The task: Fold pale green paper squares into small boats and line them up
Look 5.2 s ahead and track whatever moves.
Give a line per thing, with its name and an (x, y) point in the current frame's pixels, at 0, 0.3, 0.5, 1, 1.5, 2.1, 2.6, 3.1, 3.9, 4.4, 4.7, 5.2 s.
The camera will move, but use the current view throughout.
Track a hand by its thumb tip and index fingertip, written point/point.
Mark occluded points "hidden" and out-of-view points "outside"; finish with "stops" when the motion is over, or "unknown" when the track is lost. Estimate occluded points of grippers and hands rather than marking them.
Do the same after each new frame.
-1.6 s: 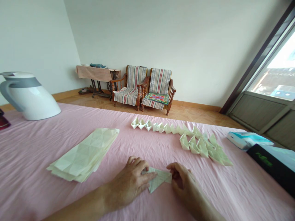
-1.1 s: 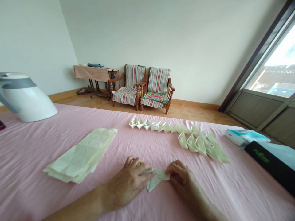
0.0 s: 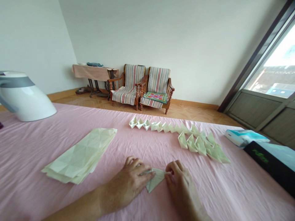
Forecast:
pale green folded paper: (156, 178) (155, 179) (154, 179) (151, 177) (150, 177) (151, 177) (150, 176) (150, 177) (151, 176) (151, 177) (150, 175) (152, 167)
left hand: (149, 183)/(158, 177) (149, 183)/(158, 178) (148, 182)/(155, 179) (136, 176)/(143, 171) (138, 167)/(139, 171) (137, 166)/(137, 170) (138, 168)/(137, 176) (139, 174)/(143, 180) (136, 168)/(138, 166) (137, 166)/(137, 170) (138, 167)/(143, 169) (136, 161)/(144, 154)
right hand: (170, 174)/(167, 176) (169, 178)/(164, 180) (170, 187)/(160, 178) (170, 188)/(158, 179) (170, 187)/(158, 180) (170, 186)/(159, 181) (169, 189)/(158, 179) (164, 192)/(159, 178) (167, 177)/(161, 172) (167, 176)/(161, 168) (164, 176)/(161, 184) (170, 177)/(162, 170)

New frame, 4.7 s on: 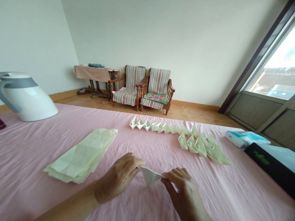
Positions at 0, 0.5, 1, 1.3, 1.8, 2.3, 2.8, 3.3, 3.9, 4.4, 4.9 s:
pale green folded paper: (150, 176) (152, 167) (152, 164) (151, 167) (150, 166) (152, 167) (153, 171) (153, 171) (153, 171) stops
left hand: (139, 167)/(143, 169) (137, 162)/(144, 154) (152, 175)/(151, 153) (152, 164)/(152, 153) (152, 164)/(152, 154) (149, 170)/(153, 153) (144, 170)/(153, 161) (143, 168)/(153, 170) (152, 182)/(154, 184) (152, 180)/(151, 183) (149, 183)/(151, 187)
right hand: (164, 177)/(162, 184) (170, 177)/(162, 171) (158, 183)/(151, 171) (155, 176)/(151, 173) (153, 174)/(153, 165) (157, 171)/(156, 162) (164, 171)/(155, 161) (165, 175)/(154, 168) (164, 177)/(154, 170) (161, 180)/(154, 182) (161, 185)/(151, 187)

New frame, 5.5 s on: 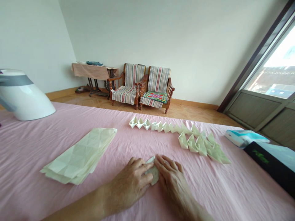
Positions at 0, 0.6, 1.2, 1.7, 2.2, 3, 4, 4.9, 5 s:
left hand: (151, 183)/(150, 185) (147, 189)/(150, 187) (149, 187)/(153, 185) (151, 180)/(149, 178) (148, 172)/(149, 178) (145, 167)/(142, 170) (145, 167)/(142, 169) (142, 166)/(141, 169) (142, 166)/(141, 170)
right hand: (163, 174)/(153, 161) (157, 173)/(147, 166) (161, 176)/(153, 170) (156, 180)/(152, 173) (161, 175)/(157, 176) (162, 168)/(162, 174) (162, 167)/(162, 172) stops

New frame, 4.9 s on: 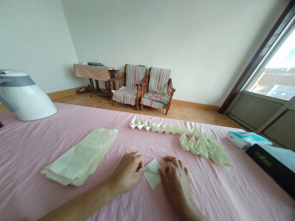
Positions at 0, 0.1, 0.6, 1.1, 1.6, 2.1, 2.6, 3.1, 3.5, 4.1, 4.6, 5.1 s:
pale green folded paper: (153, 173) (153, 173) (154, 174) (153, 173) (153, 173) (153, 173) (154, 172) (154, 167) (163, 173) (157, 174) (155, 179) (156, 177)
left hand: (143, 168)/(141, 171) (142, 168)/(142, 171) (151, 175)/(155, 174) (148, 176)/(154, 174) (140, 176)/(149, 173) (134, 169)/(144, 170) (146, 168)/(144, 173) (148, 175)/(149, 184) (151, 176)/(153, 169) (149, 171)/(149, 177) (151, 186)/(146, 189) (148, 182)/(145, 190)
right hand: (163, 169)/(163, 173) (163, 169)/(162, 173) (163, 168)/(162, 170) (159, 179)/(153, 168) (158, 181)/(156, 172) (162, 181)/(159, 172) (162, 181)/(160, 171) (167, 182)/(158, 164) (175, 178)/(168, 173) (165, 179)/(159, 175) (166, 186)/(159, 187) (163, 184)/(159, 186)

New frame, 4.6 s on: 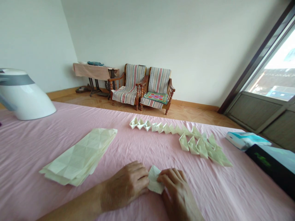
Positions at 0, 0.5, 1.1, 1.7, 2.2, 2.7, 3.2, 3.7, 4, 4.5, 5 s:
left hand: (151, 187)/(146, 189) (147, 183)/(145, 191) (143, 181)/(144, 188) (145, 179)/(144, 183) (145, 179)/(142, 183) (146, 179)/(143, 184) (152, 179)/(161, 180) (154, 178)/(159, 182) (153, 180)/(156, 183) (148, 182)/(157, 176) (144, 179)/(155, 175)
right hand: (166, 186)/(158, 187) (163, 184)/(158, 186) (163, 181)/(161, 185) (162, 176)/(165, 182) (162, 175)/(165, 181) (163, 174)/(165, 180) (163, 172)/(165, 177) (159, 189)/(154, 178) (161, 190)/(159, 178) (160, 190)/(161, 177) (161, 188)/(157, 179)

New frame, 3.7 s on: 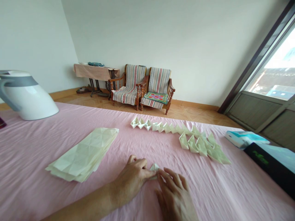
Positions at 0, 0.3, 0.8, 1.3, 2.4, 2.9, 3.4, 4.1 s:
left hand: (155, 175)/(160, 178) (154, 176)/(157, 180) (149, 179)/(158, 173) (145, 176)/(156, 172) (141, 168)/(146, 170) (146, 176)/(145, 175) (151, 168)/(151, 169) (150, 176)/(154, 167)
right hand: (160, 185)/(155, 174) (162, 186)/(160, 175) (161, 186)/(162, 174) (162, 184)/(158, 175) (148, 191)/(146, 173) (159, 180)/(155, 167) (160, 172)/(157, 169) (159, 170)/(161, 176)

